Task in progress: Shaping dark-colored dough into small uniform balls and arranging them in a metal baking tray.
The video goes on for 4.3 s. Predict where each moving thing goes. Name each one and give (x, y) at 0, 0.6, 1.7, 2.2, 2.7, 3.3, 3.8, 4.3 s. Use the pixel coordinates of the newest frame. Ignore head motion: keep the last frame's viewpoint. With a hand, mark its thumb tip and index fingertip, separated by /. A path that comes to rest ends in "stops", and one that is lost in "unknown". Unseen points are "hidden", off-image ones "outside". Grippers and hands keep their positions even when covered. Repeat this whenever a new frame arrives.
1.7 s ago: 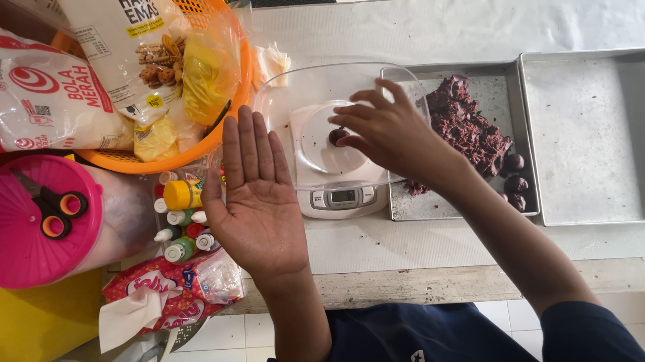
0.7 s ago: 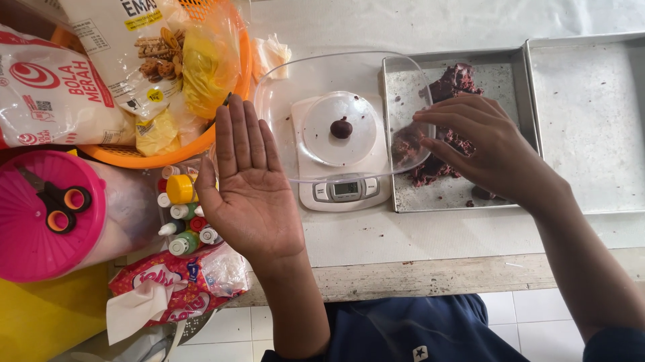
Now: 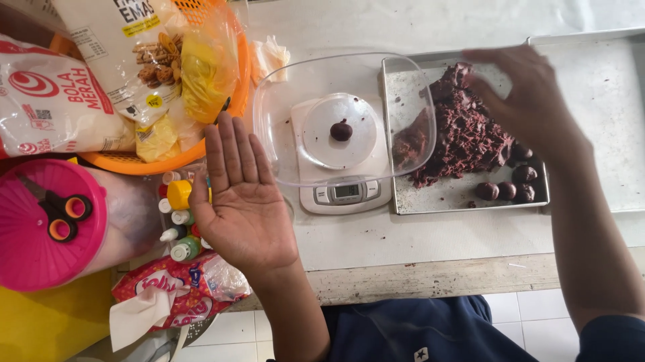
dark dough ball: (342, 131) (339, 130) (353, 181) (358, 175) (341, 174) (338, 174) (340, 176) (348, 174)
left hand: (200, 173)/(214, 129) (212, 177)/(226, 139) (330, 142)/(343, 128) (331, 137)/(345, 123) (302, 145)/(324, 123) (300, 142)/(321, 123) (305, 142)/(323, 126) (320, 141)/(332, 124)
right hand: (467, 84)/(462, 59) (361, 136)/(329, 124) (357, 201)/(341, 172) (367, 198)/(352, 160) (484, 83)/(485, 69) (467, 87)/(468, 75) (470, 90)/(465, 81) (474, 99)/(480, 69)

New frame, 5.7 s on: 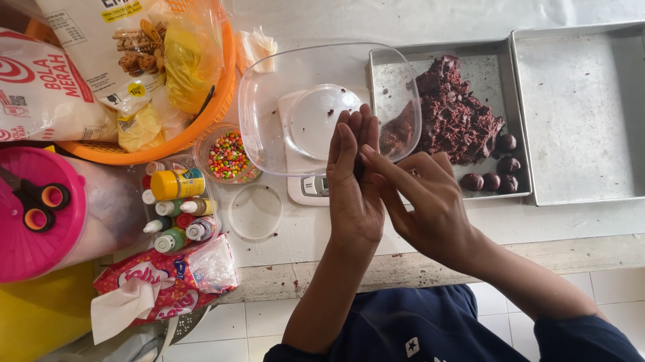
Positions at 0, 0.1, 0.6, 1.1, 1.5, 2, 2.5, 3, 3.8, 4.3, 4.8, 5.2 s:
dark dough ball: (359, 166) (358, 167) (363, 172) hidden hidden hidden hidden hidden hidden hidden hidden (332, 152)
left hand: (343, 133)/(350, 116) (339, 131)/(347, 113) (367, 154)/(359, 110) (353, 163)/(369, 112) (343, 162)/(388, 103) (342, 112)/(383, 79) (366, 140)/(409, 80) (333, 108)/(376, 80) (334, 115)/(377, 82) (340, 118)/(379, 92) (323, 113)/(357, 85) (317, 115)/(345, 87)
right hand: (376, 178)/(371, 153) (378, 189)/(371, 159) (370, 196)/(359, 140) (344, 154)/(346, 78) (325, 174)/(332, 75) (326, 264)/(319, 121) (329, 285)/(293, 146) (333, 168)/(351, 59) (302, 249)/(304, 131) (323, 245)/(293, 113) (330, 218)/(316, 106) (345, 177)/(339, 91)

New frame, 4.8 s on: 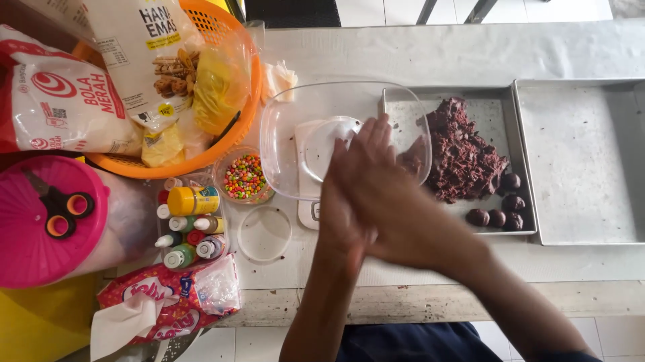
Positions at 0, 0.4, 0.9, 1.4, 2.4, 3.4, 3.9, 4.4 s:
dark dough ball: hidden (345, 177) (354, 164) (339, 150) (336, 149) (336, 150) (347, 146) (488, 198)
left hand: (339, 141)/(371, 117) (333, 142)/(360, 118) (303, 149)/(336, 118) (245, 164)/(265, 122) (243, 164)/(260, 123) (245, 168)/(260, 128) (249, 168)/(264, 128) (261, 170)/(277, 131)
right hand: (343, 239)/(336, 134) (361, 200)/(358, 122) (358, 184)/(356, 154) (340, 162)/(337, 145) (373, 155)/(360, 125) (347, 163)/(326, 141) (357, 161)/(348, 140) (493, 214)/(482, 191)

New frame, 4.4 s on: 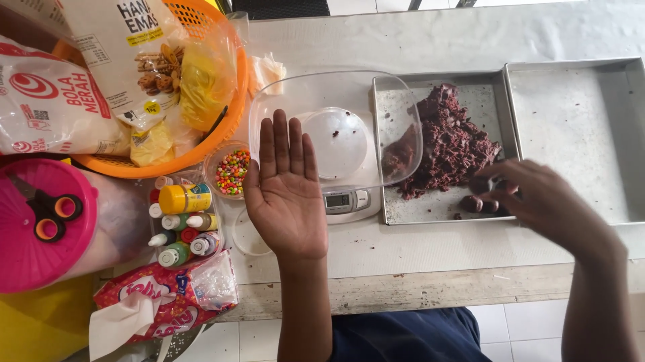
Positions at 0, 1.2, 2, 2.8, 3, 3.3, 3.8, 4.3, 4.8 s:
dark dough ball: (481, 185) (453, 209) stops
dark dough ball: hidden hidden hidden hidden hidden (485, 174) (385, 189) (355, 174) (329, 161)
left hand: (251, 164)/(266, 123) (258, 168)/(273, 133) (269, 176)/(286, 150) (266, 170)/(279, 153) (267, 168)/(280, 151) (269, 167)/(282, 151) (366, 155)/(395, 135) (345, 144)/(354, 128) (312, 124)/(328, 107)
right hand: (485, 201)/(475, 178) (471, 189)/(463, 169) (467, 179)/(474, 139) (471, 175)/(472, 153) (475, 177)/(473, 160) (481, 179)/(476, 167) (398, 231)/(396, 185) (469, 177)/(462, 175) (462, 177)/(468, 154)

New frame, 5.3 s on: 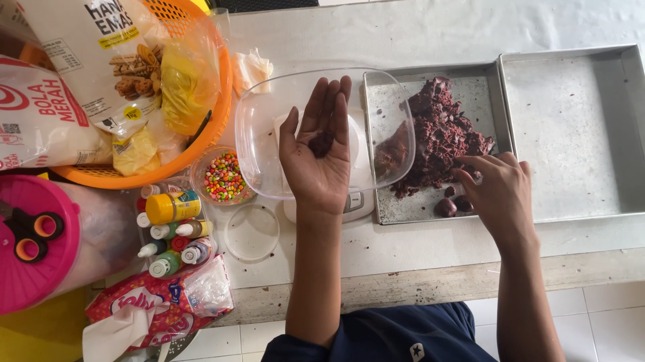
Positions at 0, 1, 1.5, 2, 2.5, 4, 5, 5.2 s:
dark dough ball: (321, 144) (318, 151) (320, 156) (306, 160) (309, 162) (353, 159) (337, 167) (333, 166)
left hand: (295, 110)/(324, 86) (291, 118)/(320, 91) (290, 117)/(319, 106) (263, 131)/(300, 104) (275, 135)/(304, 104) (323, 131)/(346, 118) (312, 136)/(304, 126) (310, 134)/(303, 123)
right hand: (455, 176)/(457, 161) (434, 161)/(442, 148) (336, 205)/(323, 175) (459, 145)/(459, 129) (423, 143)/(423, 124) (358, 218)/(349, 179) (439, 133)/(428, 112) (436, 132)/(430, 116)

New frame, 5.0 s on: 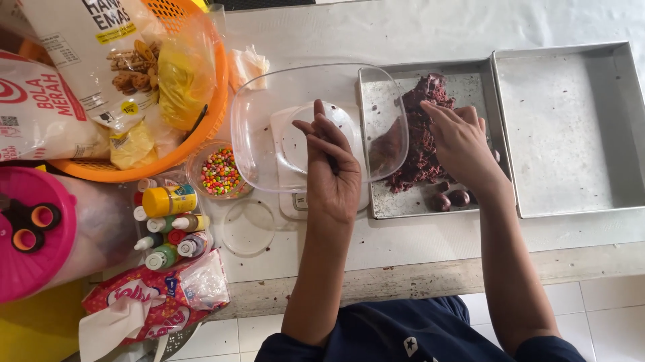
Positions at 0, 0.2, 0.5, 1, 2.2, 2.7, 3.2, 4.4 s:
left hand: (307, 130)/(299, 120) (305, 128)/(297, 116) (294, 128)/(303, 106) (302, 129)/(306, 112) (343, 142)/(380, 115) (348, 129)/(378, 93) (376, 124)/(422, 108) (329, 133)/(350, 104)
right hand: (433, 127)/(422, 107) (430, 126)/(424, 111) (431, 130)/(426, 127) (428, 134)/(429, 130) (350, 199)/(339, 105) (347, 253)/(315, 167) (363, 192)/(341, 95) (379, 208)/(377, 97)

